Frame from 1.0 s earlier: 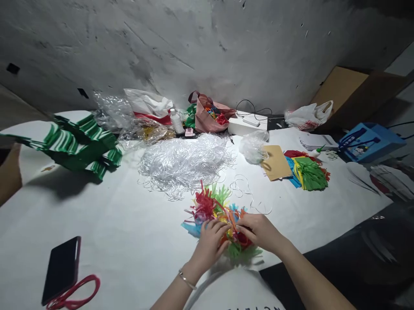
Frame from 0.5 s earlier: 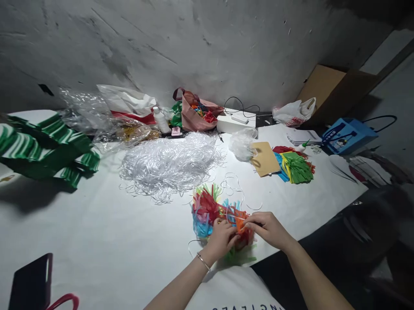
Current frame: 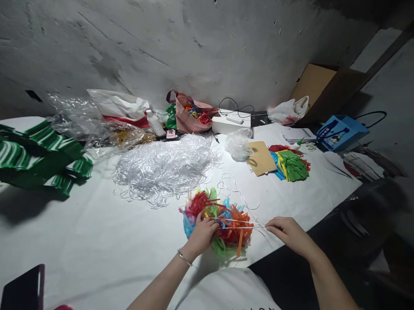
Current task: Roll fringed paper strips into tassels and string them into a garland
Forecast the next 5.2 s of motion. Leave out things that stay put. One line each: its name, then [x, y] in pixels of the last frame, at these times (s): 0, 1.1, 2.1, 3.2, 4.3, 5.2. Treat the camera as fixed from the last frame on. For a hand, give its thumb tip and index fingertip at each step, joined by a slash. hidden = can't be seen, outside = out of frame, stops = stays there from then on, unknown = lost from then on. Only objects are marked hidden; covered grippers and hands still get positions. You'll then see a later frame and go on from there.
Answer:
multicolored paper tassel garland with white string: [219, 224] [221, 223] [221, 226] [227, 228] [213, 234] [212, 230]
left hand: [216, 230]/[222, 231] [219, 230]/[222, 226] [224, 229]/[229, 233] [220, 236]/[220, 236] [192, 239]/[203, 235] [189, 232]/[198, 230]
right hand: [267, 227]/[265, 232] [279, 225]/[276, 231] [242, 234]/[236, 215] [240, 231]/[238, 238] [230, 244]/[232, 254] [233, 233]/[233, 241]

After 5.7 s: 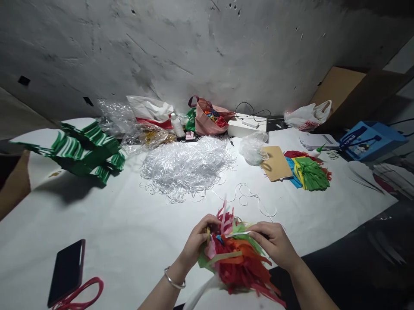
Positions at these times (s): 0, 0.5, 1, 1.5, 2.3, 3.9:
multicolored paper tassel garland with white string: [234, 253] [229, 231] [234, 253] [233, 252] [238, 251] [239, 261]
left hand: [210, 230]/[220, 227] [222, 230]/[228, 229] [232, 248]/[230, 219] [230, 254]/[222, 211] [195, 218]/[195, 221] [225, 247]/[227, 246]
right hand: [250, 232]/[244, 234] [247, 235]/[243, 227] [220, 257]/[223, 246] [225, 245]/[225, 237] [232, 243]/[234, 243] [233, 253]/[235, 249]

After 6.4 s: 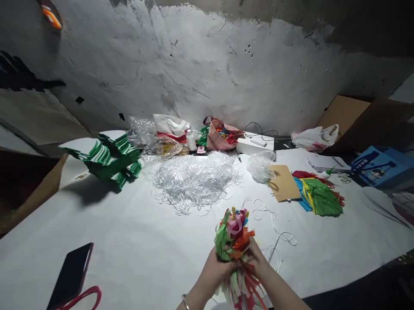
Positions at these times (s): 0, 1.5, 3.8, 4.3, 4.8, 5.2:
multicolored paper tassel garland with white string: [235, 250] [217, 244] [207, 213] [225, 247] [228, 241] [235, 265]
left hand: [242, 261]/[239, 239] [213, 247]/[220, 238] unknown
right hand: [228, 253]/[225, 235] [233, 249]/[232, 254] [234, 234]/[234, 237] [227, 238]/[227, 235] [232, 224]/[231, 226] [231, 231]/[231, 234]

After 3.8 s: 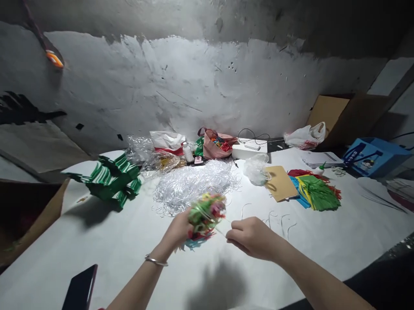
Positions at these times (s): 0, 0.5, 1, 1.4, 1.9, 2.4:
multicolored paper tassel garland with white string: [204, 219] [224, 250] [227, 245] [234, 266] [215, 272] [227, 250]
right hand: [231, 236]/[231, 239] [226, 241]/[226, 239] [230, 227]/[229, 230] [228, 234]/[229, 237] [215, 246]/[217, 247] [246, 231]/[223, 221]

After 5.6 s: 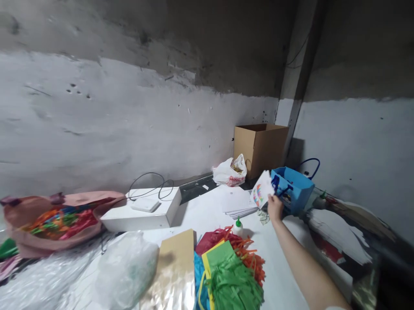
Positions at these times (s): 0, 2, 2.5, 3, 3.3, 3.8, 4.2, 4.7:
flat printed garland packaging box: [262, 189] hidden hidden outside hidden hidden hidden hidden
right hand: [262, 194]/[264, 194] [252, 200]/[252, 201] [233, 219]/[229, 216] outside unknown

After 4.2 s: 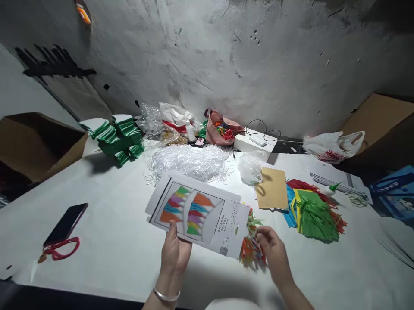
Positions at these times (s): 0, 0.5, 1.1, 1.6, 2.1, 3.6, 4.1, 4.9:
flat printed garland packaging box: [197, 214] [234, 238] [206, 253] [168, 250] [151, 244] [156, 235] [152, 249] [165, 245]
left hand: [173, 216]/[180, 206] [221, 265]/[207, 246] [196, 238]/[205, 232] [170, 225]/[182, 224] [148, 232]/[160, 228] [162, 254]/[168, 240] [164, 252]/[168, 251] [157, 230]/[162, 216]
right hand: [255, 232]/[253, 231] [252, 234]/[240, 232] [238, 219]/[231, 207] [199, 222]/[189, 215] [174, 217]/[169, 214] [173, 237]/[177, 233] [166, 246]/[170, 243] [183, 238]/[190, 232]

